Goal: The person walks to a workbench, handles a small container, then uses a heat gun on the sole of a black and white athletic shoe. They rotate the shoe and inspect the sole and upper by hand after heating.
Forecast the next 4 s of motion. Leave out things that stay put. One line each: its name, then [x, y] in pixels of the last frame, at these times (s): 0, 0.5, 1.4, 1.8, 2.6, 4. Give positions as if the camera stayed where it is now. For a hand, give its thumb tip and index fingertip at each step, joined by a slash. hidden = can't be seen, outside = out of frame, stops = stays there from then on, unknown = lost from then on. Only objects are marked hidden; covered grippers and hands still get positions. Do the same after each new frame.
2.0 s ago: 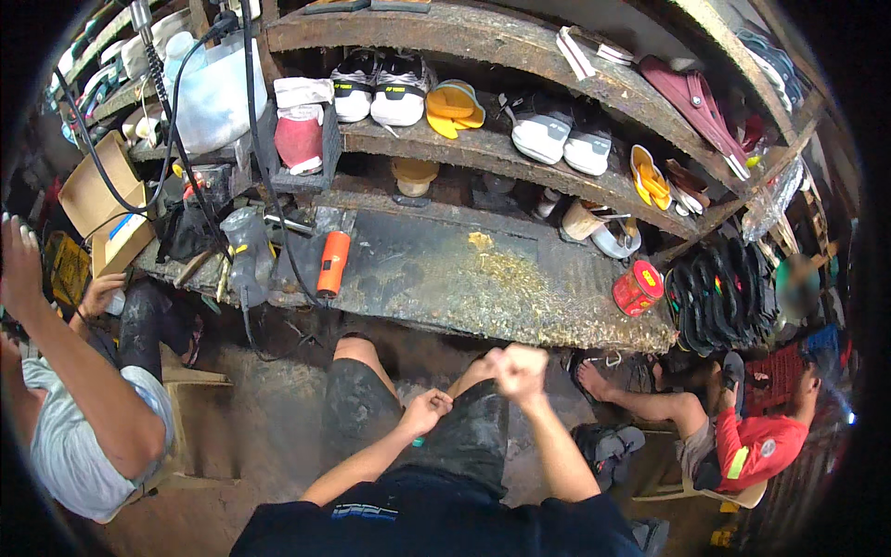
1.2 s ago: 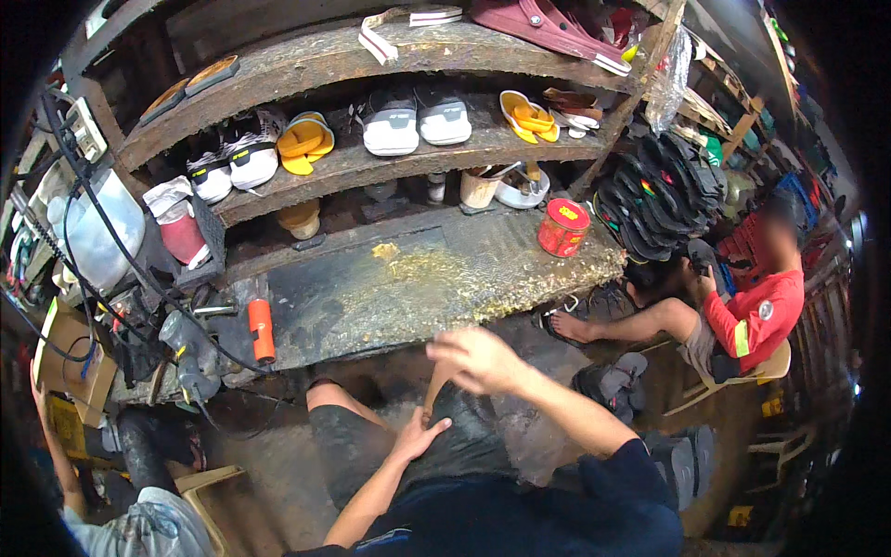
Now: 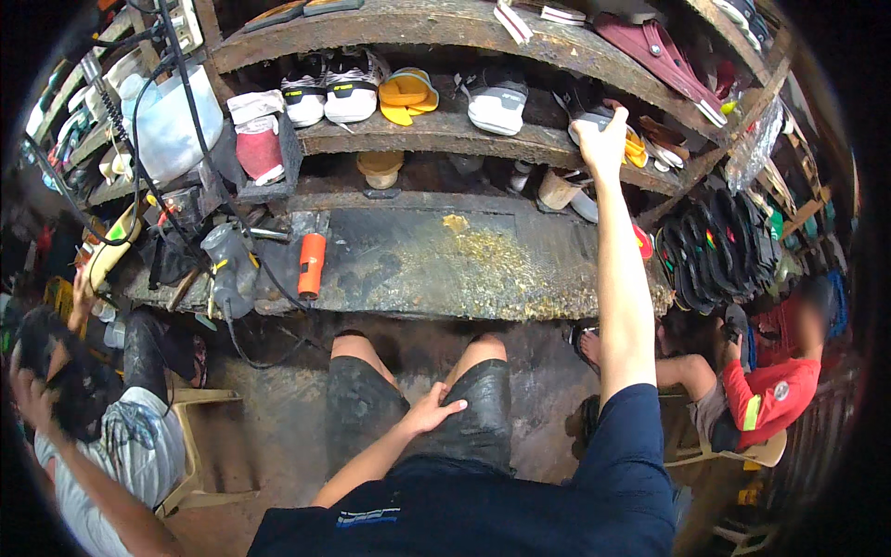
left hand: [466, 402]/[447, 387] [445, 390]/[440, 385] [494, 423]/[509, 438] [526, 407]/[520, 412] [513, 402]/[514, 407] [210, 258]/[207, 263]
right hand: [578, 120]/[609, 101] [524, 242]/[529, 242] [331, 535]/[334, 534] [338, 524]/[330, 524] [357, 523]/[342, 524] [238, 251]/[240, 262]

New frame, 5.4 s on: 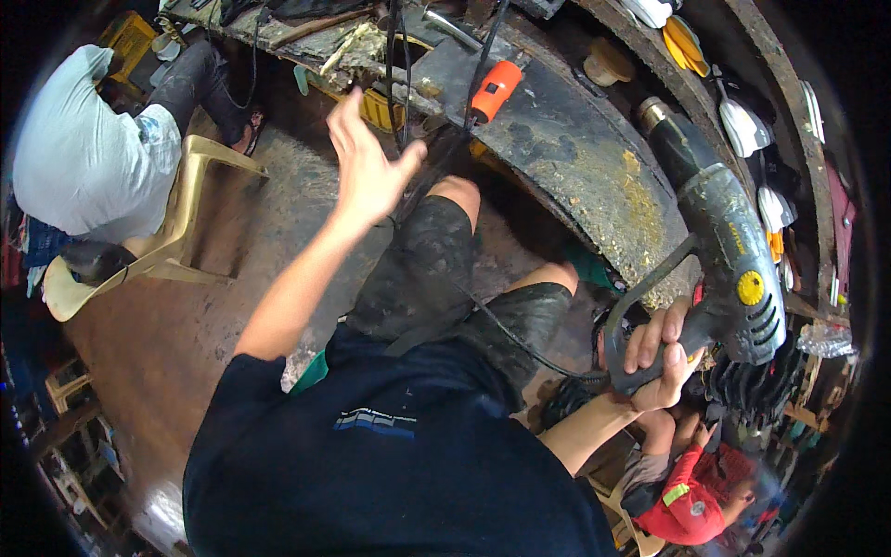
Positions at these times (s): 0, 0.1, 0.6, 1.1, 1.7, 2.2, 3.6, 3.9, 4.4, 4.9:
gray corded heat gun: [724, 244] [728, 237] [826, 346] [816, 340] [812, 334] [709, 147] [371, 120] [372, 119] [364, 116] [321, 128]
left hand: [419, 141]/[360, 96] [423, 196]/[387, 167] [331, 209]/[335, 211] [364, 224]/[368, 236] [373, 256]/[377, 254] [365, 234]/[376, 202] [429, 258]/[431, 252] [365, 166]/[327, 135] [370, 170]/[378, 170] [355, 145]/[366, 131]
right hand: [673, 348]/[693, 295] [673, 349]/[696, 290] [767, 407]/[783, 367] [763, 425]/[766, 397] [810, 383]/[804, 352] [641, 301]/[660, 226] [384, 150]/[378, 129] [383, 159]/[379, 141] [393, 114]/[373, 130] [349, 139]/[343, 94]

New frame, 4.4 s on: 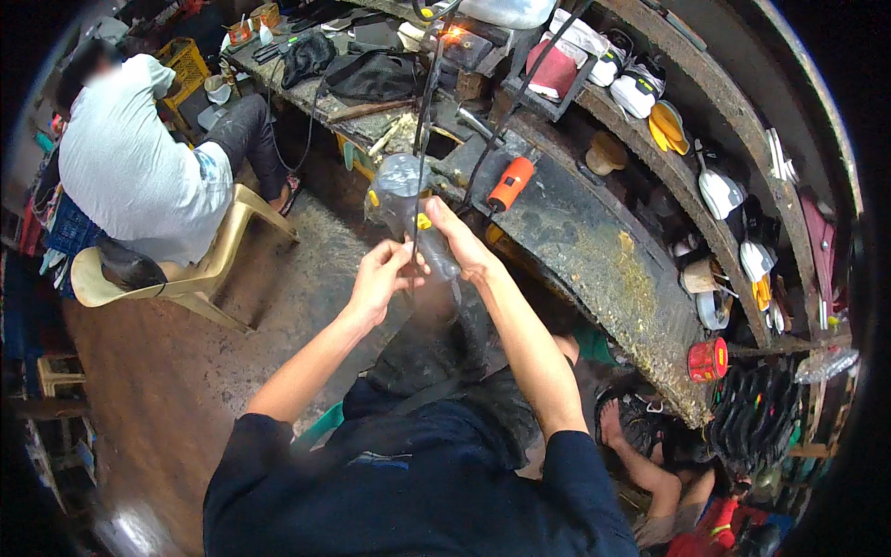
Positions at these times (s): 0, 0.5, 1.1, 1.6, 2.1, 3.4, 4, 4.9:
gray corded heat gun: [405, 199] [369, 204] [311, 246] [293, 284] [303, 275] [794, 470] [824, 432] [808, 417]
orange rotary tool: [511, 184] [511, 184] [511, 184] [511, 184] [511, 184] [511, 184] [511, 177] [470, 154]
left hand: [407, 245]/[411, 246] [397, 222]/[405, 212] [325, 242]/[327, 232] [321, 315]/[323, 295] [347, 334]/[343, 300] [431, 190]/[441, 191] [527, 194]/[501, 171] [474, 171]/[467, 142]
right hand: [430, 200]/[411, 211] [395, 217]/[393, 179] [504, 254]/[512, 265] [453, 216]/[438, 219] [390, 228]/[396, 194] [735, 520]/[777, 451] [765, 509]/[780, 477] [763, 458]/[761, 430]

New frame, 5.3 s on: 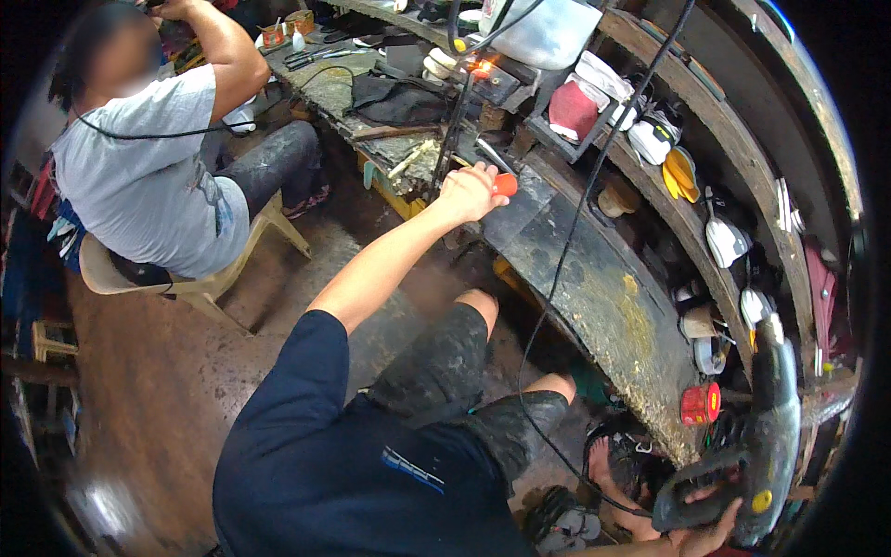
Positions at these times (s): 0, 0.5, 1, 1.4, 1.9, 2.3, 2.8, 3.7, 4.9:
black and white athletic shoe: [725, 234] [725, 234] [725, 234] [725, 234] [725, 234] [725, 234] [723, 233] [599, 336] [457, 272]
gray corded heat gun: [768, 439] [680, 357] [686, 389] [688, 381] [682, 386] [661, 386] [655, 432] [683, 432] [607, 436]
left hand: [503, 203]/[486, 178] [495, 197]/[494, 158] [531, 307]/[534, 289] [483, 297]/[488, 295] [488, 371]/[489, 362] [663, 316]/[666, 294] [728, 248]/[728, 204] [531, 360]/[571, 325] [417, 270]/[442, 268]
right hand: [740, 484]/[733, 462] [684, 384]/[667, 383] [677, 422]/[668, 420] [676, 429]/[669, 407] [665, 441]/[656, 409] [648, 432]/[639, 406] [628, 481]/[631, 450] [652, 475]/[658, 464] [632, 510]/[653, 483]

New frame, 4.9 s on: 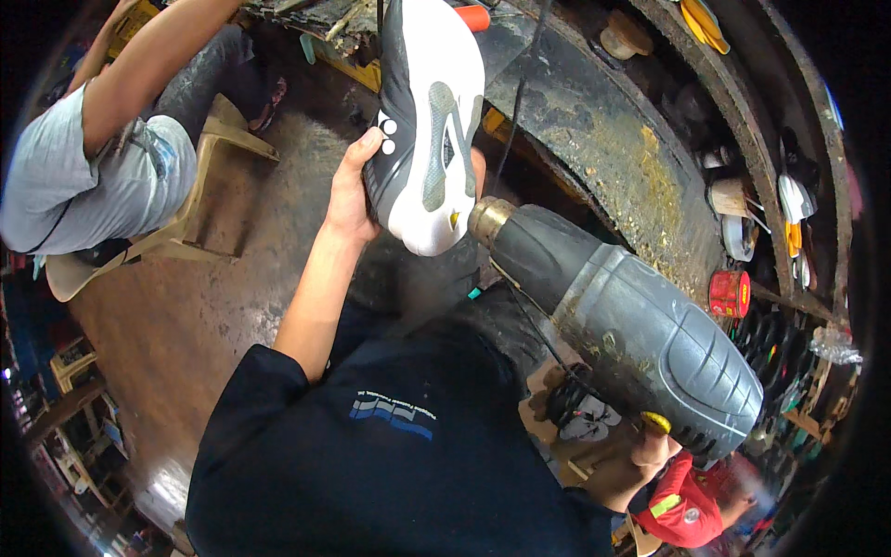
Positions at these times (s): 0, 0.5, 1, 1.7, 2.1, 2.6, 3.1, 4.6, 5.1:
black and white athletic shoe: [425, 125] [434, 127] [435, 119] [426, 129] [420, 130] [419, 134] [429, 144] [441, 147] [446, 163]
gray corded heat gun: [633, 323] [619, 315] [613, 319] [607, 331] [604, 332] [603, 326] [612, 324] [617, 324] [621, 314]
left hand: [368, 131]/[405, 123] [378, 126]/[411, 125] [383, 117]/[418, 114] [371, 116]/[410, 109] [363, 122]/[405, 113] [360, 127]/[407, 114] [362, 135]/[415, 126] [370, 144]/[418, 139] [368, 160]/[420, 158]
right hand: [662, 421]/[684, 388] [656, 414]/[680, 381] [651, 414]/[677, 381] [637, 411]/[666, 377] [628, 415]/[659, 382] [638, 422]/[666, 394] [639, 416]/[668, 389] stops

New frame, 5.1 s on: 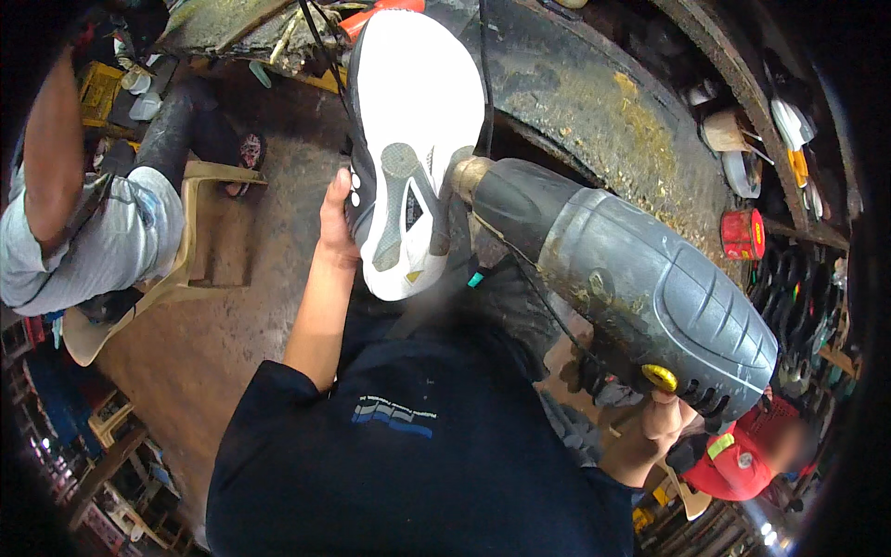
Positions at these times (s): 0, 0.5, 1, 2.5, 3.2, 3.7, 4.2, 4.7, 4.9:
black and white athletic shoe: [412, 156] [404, 168] [406, 188] [413, 179] [406, 179] [390, 185] [372, 195] hidden hidden
gray corded heat gun: [629, 276] [627, 269] [640, 262] [617, 274] [648, 261] [658, 260] [639, 266] [629, 265] [620, 271]
left hand: [330, 172]/[385, 157] [327, 186]/[380, 173] [336, 205]/[381, 190] [361, 189]/[377, 164] [371, 215]/[376, 168] [348, 226]/[363, 169] [318, 227]/[345, 168] unknown
right hand: [659, 381]/[696, 353] [649, 374]/[687, 346] [669, 378]/[692, 336] [653, 377]/[680, 345] [676, 381]/[706, 348] [691, 385]/[706, 335] [673, 374]/[698, 326] [649, 368]/[685, 331] [638, 372]/[678, 335]

